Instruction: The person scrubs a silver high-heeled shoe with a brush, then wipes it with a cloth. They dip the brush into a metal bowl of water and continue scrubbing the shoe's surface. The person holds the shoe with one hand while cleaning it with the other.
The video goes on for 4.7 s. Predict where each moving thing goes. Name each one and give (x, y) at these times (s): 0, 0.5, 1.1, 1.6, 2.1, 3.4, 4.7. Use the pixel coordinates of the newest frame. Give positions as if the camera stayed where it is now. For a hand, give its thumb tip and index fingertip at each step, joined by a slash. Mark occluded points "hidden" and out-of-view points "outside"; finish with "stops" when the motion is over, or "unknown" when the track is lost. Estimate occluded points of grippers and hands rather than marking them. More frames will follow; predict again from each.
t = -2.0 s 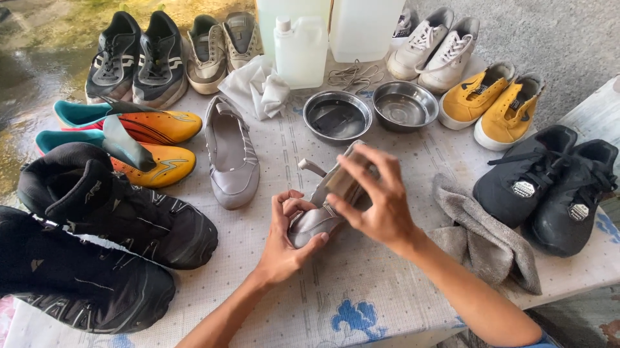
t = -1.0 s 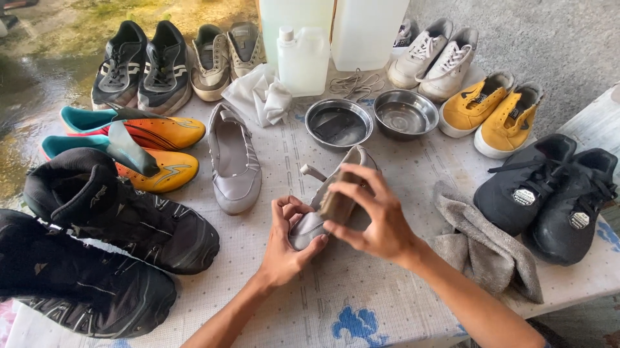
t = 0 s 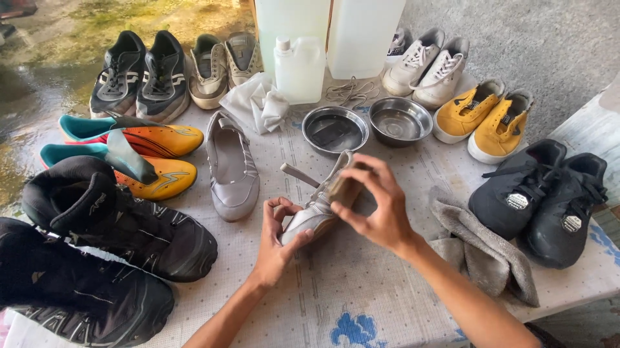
silver strapped shoe: (320, 205) (318, 206) (317, 205) (321, 204) (323, 204) (336, 213) (338, 218)
wooden scrub brush: (349, 188) (343, 192) (342, 191) (356, 181) (361, 178) (335, 203) (353, 184)
left hand: (310, 233)/(290, 208) (310, 232)/(287, 206) (312, 233)/(289, 206) (308, 231)/(288, 208) (306, 240)/(291, 208) (335, 265)/(309, 224) (341, 271)/(312, 228)
right hand: (334, 207)/(344, 172) (327, 211)/(336, 181) (324, 220)/(334, 184) (338, 200)/(352, 170) (337, 195)/(355, 165) (330, 238)/(328, 201) (333, 218)/(340, 192)

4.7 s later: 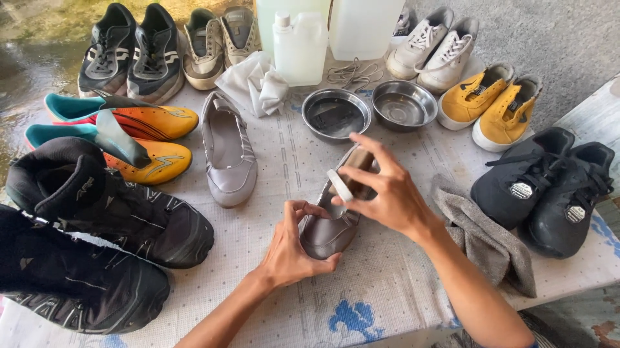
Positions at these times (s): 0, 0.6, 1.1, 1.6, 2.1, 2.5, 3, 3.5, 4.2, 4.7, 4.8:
silver strapped shoe: (338, 205) (337, 200) (326, 192) (326, 192) (324, 190) (323, 191) (327, 189) (324, 190) (329, 195) stops
wooden scrub brush: (355, 170) (362, 164) (338, 187) (359, 168) (349, 181) (348, 184) (369, 158) (336, 183) (338, 166) stops
left hand: (340, 259)/(311, 214) (338, 248)/(303, 208) (334, 239)/(294, 205) (324, 237)/(287, 202) (319, 231)/(284, 196) (318, 232)/(284, 196) (320, 231)/(286, 197) (327, 239)/(291, 202) (325, 236)/(295, 207) stops
right hand: (333, 205)/(340, 178) (343, 188)/(356, 144) (322, 216)/(334, 170) (342, 187)/(352, 157) (341, 209)/(342, 173) (337, 216)/(339, 179) (351, 174)/(369, 146) (323, 211)/(327, 170) (327, 189)/(329, 157) (321, 184)/(330, 150) (323, 192)/(330, 151)

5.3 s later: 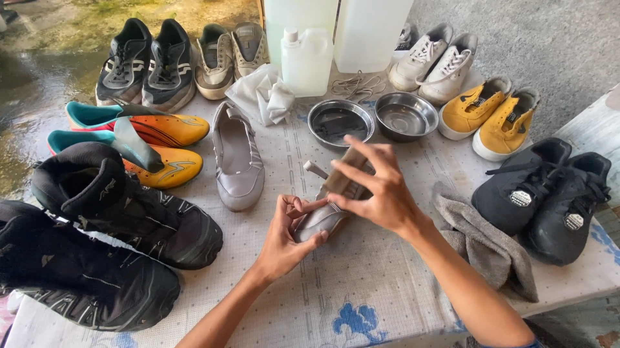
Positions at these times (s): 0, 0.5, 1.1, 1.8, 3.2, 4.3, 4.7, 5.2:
wooden scrub brush: (347, 171) (367, 158) (367, 166) (367, 167) (346, 193) (360, 178) (345, 194) (342, 194)
left hand: (333, 239)/(303, 214) (335, 239)/(311, 213) (329, 235)/(315, 211) (327, 231)/(313, 205) (325, 229)/(315, 194) (335, 242)/(308, 207) (336, 242)/(310, 209) (342, 255)/(307, 208)
right hand: (331, 195)/(335, 165) (352, 173)/(361, 145) (353, 186)/(361, 155) (351, 187)/(365, 157) (326, 221)/(333, 187) (336, 198)/(348, 178) (330, 212)/(338, 183) (318, 219)/(330, 187)

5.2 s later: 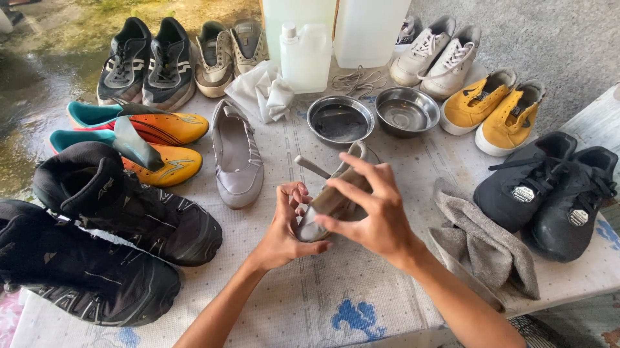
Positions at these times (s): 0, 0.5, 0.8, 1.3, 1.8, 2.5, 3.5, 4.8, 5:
silver strapped shoe: (332, 196) (344, 200) (344, 201) (346, 200) (348, 200) (347, 201) (338, 196) stops
wooden scrub brush: (339, 191) (373, 185) (363, 196) (366, 199) (343, 219) (359, 211) (383, 167) (352, 194) (375, 180)
left hand: (340, 253)/(304, 206) (351, 253)/(308, 211) (351, 253)/(309, 212) (357, 255)/(313, 211) (354, 252)/(312, 210) (354, 251)/(315, 212) (332, 239)/(295, 193) (337, 243)/(300, 196) (336, 243)/(300, 198)
right hand: (316, 217)/(327, 184) (347, 199)/(367, 176) (338, 211)/(354, 185) (342, 213)/(359, 186) (323, 246)/(338, 209) (342, 229)/(357, 201) (368, 188)/(380, 157) (331, 222)/(340, 191) (356, 191)/(372, 167)

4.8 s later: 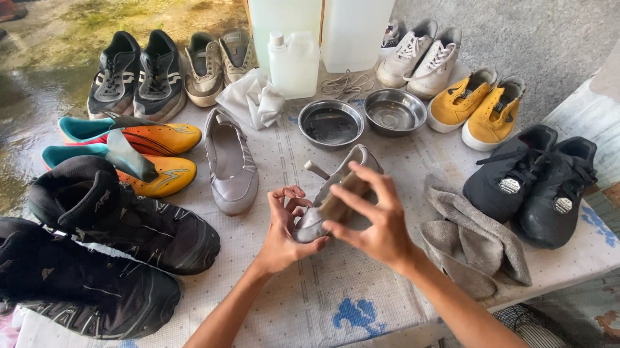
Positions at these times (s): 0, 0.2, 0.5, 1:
wooden scrub brush: (346, 194) (367, 179) (362, 184) (356, 193)
right hand: (326, 222)/(334, 192) (349, 191)/(364, 167) (348, 202)/(360, 174) (344, 222)/(352, 189)

